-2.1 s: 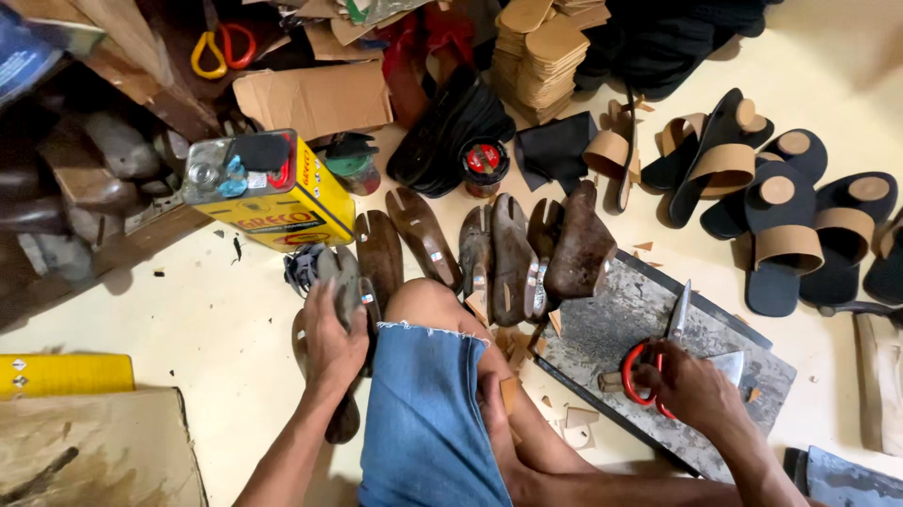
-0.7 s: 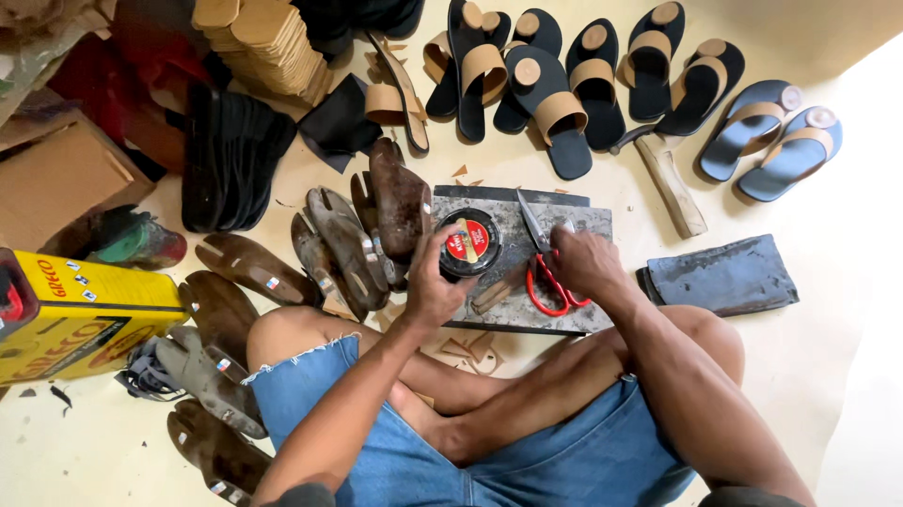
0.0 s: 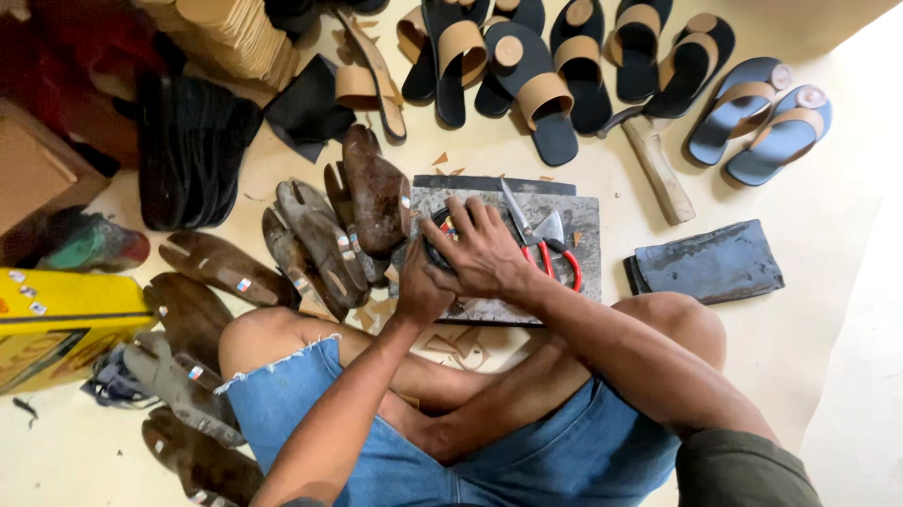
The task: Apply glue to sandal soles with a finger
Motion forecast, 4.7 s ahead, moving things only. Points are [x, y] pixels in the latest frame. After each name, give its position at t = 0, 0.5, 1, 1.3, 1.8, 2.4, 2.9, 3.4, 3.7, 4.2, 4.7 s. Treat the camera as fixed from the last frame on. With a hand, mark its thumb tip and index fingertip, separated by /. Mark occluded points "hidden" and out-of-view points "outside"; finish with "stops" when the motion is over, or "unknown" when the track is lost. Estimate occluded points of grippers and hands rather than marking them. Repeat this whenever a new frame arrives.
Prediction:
black lid with red label: [444, 234] [446, 227] [483, 207] [438, 246] [446, 242] [521, 186] [619, 149] [563, 144] [553, 145] [532, 161] [385, 362]
black sandal with tan strap: [370, 77] [370, 77] [370, 77] [370, 77] [370, 77] [370, 77] [370, 77] [370, 77] [378, 78] [334, 73] [235, 259]
left hand: [451, 262]/[443, 234] [462, 275]/[438, 231] [470, 277]/[436, 228] [455, 265]/[442, 235] [458, 262]/[443, 221] [478, 267]/[440, 225] [427, 264]/[418, 213] [399, 119]/[403, 112] [417, 134]/[403, 110] [332, 125]/[327, 114] [242, 396]/[227, 358]
right hand: [425, 269]/[423, 220] [435, 244]/[427, 203] [502, 177]/[473, 164] [423, 277]/[420, 219] [433, 279]/[427, 214] [538, 150]/[521, 157] [660, 113]/[625, 108] [563, 136]/[562, 119] [550, 136]/[550, 119] [527, 167]/[539, 123] [384, 381]/[358, 340]

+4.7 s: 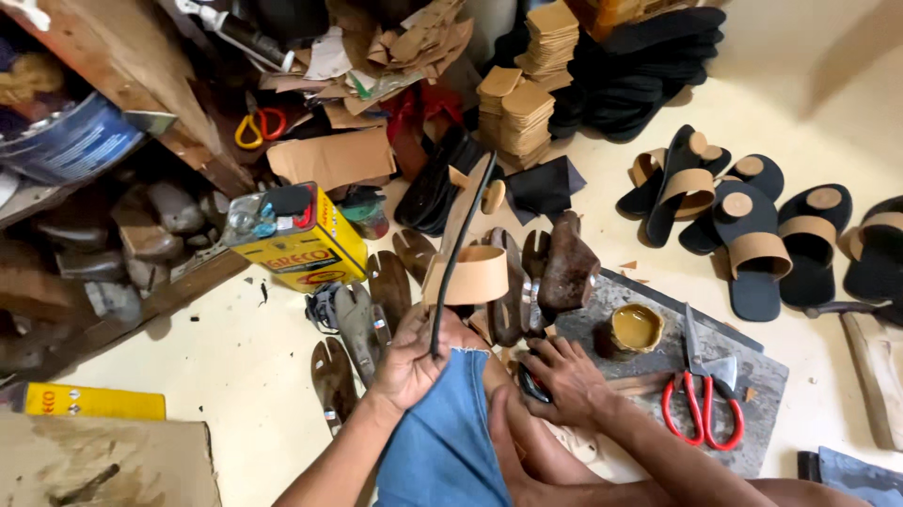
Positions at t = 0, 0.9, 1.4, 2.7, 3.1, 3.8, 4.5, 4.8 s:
black lid with red label: [533, 380] hidden hidden [556, 369] [556, 369] hidden hidden hidden
black sandal with tan strap: [463, 253] [539, 350] [501, 407] [464, 420] [508, 412] [522, 430] [547, 416] [549, 411]
left hand: [434, 339]/[434, 310] [459, 414]/[458, 384] [488, 338]/[500, 319] [449, 354]/[465, 336] [484, 336]/[500, 317] [509, 357]/[525, 339] [537, 360]/[544, 333] [537, 362]/[547, 332]
right hand: [521, 398]/[516, 355] [569, 318]/[566, 320] [525, 365]/[530, 376] [629, 357]/[644, 322] [640, 349]/[658, 351] [548, 414]/[558, 358] [618, 417]/[569, 372] [572, 443]/[563, 365]

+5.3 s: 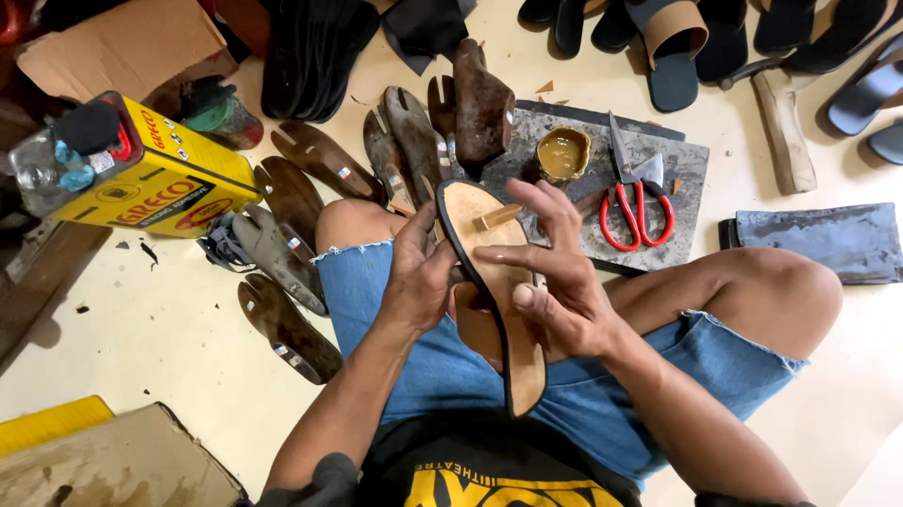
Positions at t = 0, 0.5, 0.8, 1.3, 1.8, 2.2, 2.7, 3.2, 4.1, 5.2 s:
black sandal with tan strap: [495, 293] [497, 289] [491, 286] [496, 285] [487, 297] [503, 293] [499, 292] [501, 298] [462, 279] [433, 161]
left hand: [471, 233]/[469, 201] [465, 231]/[464, 215] [456, 228]/[461, 206] [479, 238]/[471, 207] [456, 235]/[461, 204] [480, 233]/[477, 205] [475, 234]/[471, 208] [470, 238]/[472, 214] [429, 221]/[422, 197] unknown
right hand: [515, 299]/[478, 252] [509, 287]/[495, 216] [563, 268]/[525, 217] [564, 274]/[504, 216] [507, 282]/[498, 202] [513, 292]/[483, 239] [492, 316]/[468, 249] [517, 288]/[497, 227] [474, 294]/[453, 227] [447, 244]/[507, 146]

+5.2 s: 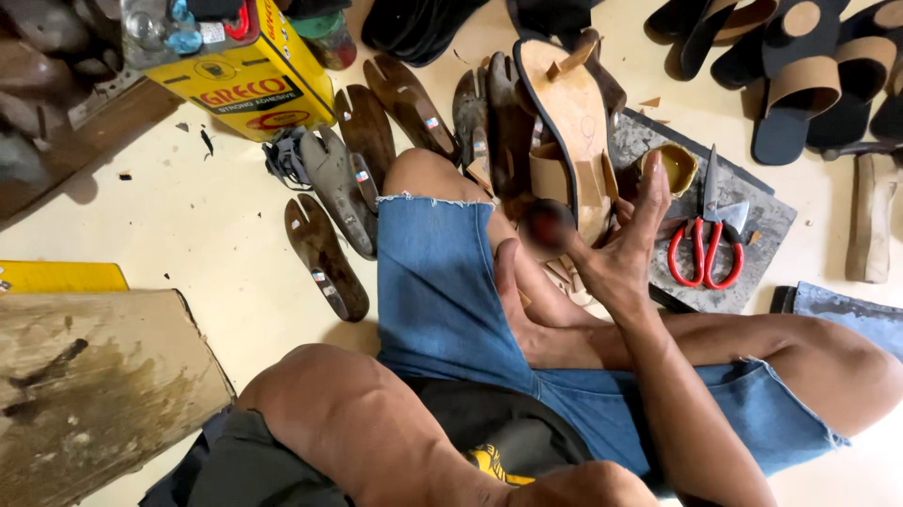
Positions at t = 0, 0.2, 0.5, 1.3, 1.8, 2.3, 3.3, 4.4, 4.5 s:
black sandal with tan strap: [571, 138] [593, 133] [600, 128] [494, 162] [520, 159] [561, 138] [573, 137] [585, 148] [602, 153]
right hand: [550, 225]/[657, 146] [569, 223]/[682, 153] [573, 234]/[725, 164] [647, 164]/[670, 177] [679, 193]/[695, 211] [588, 250]/[617, 179] [549, 269]/[604, 183] [635, 275]/[638, 201] [610, 271]/[612, 191]

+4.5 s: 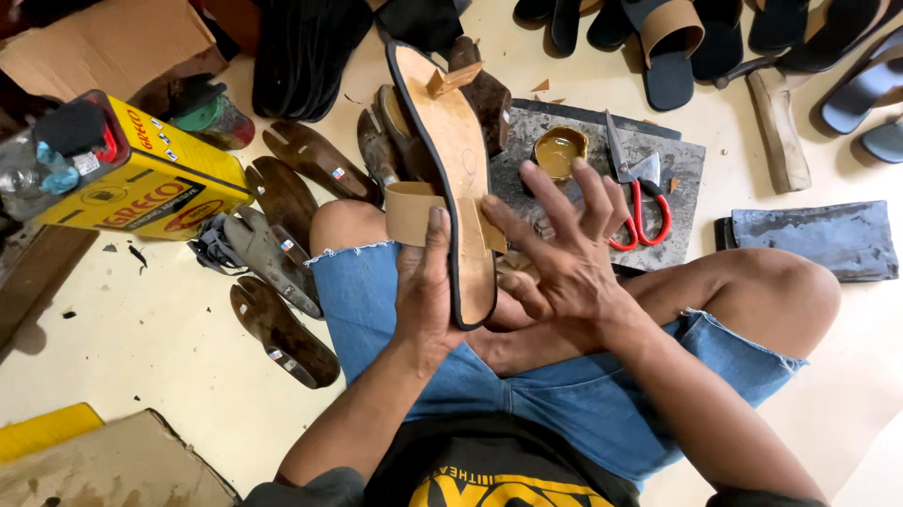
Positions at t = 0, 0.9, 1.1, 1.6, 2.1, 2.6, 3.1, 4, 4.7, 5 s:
black sandal with tan strap: [451, 183] [451, 191] [448, 195] [443, 190] [433, 179] [431, 183] [419, 185] [422, 187] [458, 110] outside
left hand: [439, 193]/[461, 193] [438, 185]/[465, 207] [442, 201]/[469, 212] [445, 210]/[449, 194] [458, 218]/[443, 196] [424, 184]/[420, 200] [401, 226]/[412, 221] [390, 175]/[421, 207] [439, 92]/[474, 100] outside
right hand: [502, 287]/[484, 209] [495, 281]/[481, 197] [459, 285]/[475, 171] [516, 278]/[471, 221] [525, 262]/[480, 198] [446, 309]/[453, 223] [441, 319]/[454, 227] [467, 293]/[453, 223] [669, 109]/[672, 70] [658, 111]/[658, 96]

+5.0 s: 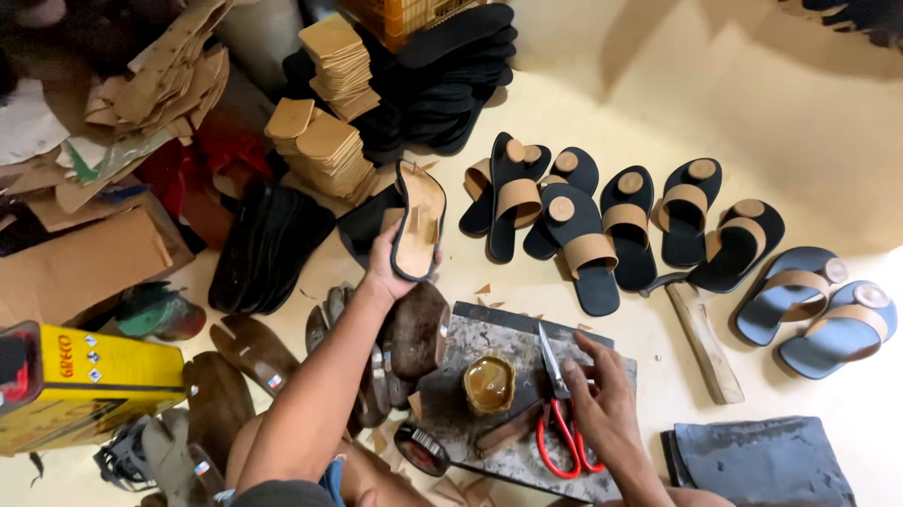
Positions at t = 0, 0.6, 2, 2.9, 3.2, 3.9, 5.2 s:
black sandal with tan strap: [416, 221] [413, 202] [398, 230] stops
black sandal with tan strap: [480, 192] [480, 192] [415, 366] outside outside outside [411, 495]
left hand: [403, 217]/[431, 220] [402, 229]/[394, 234] [344, 481]/[392, 494] outside/[371, 497] outside/[373, 474] [302, 490]/[323, 452] outside/[332, 491]
right hand: [569, 362]/[572, 338] [552, 380]/[559, 346] [527, 399]/[584, 339] [468, 448]/[478, 397] [462, 419]/[488, 383] [484, 463]/[475, 482] outside

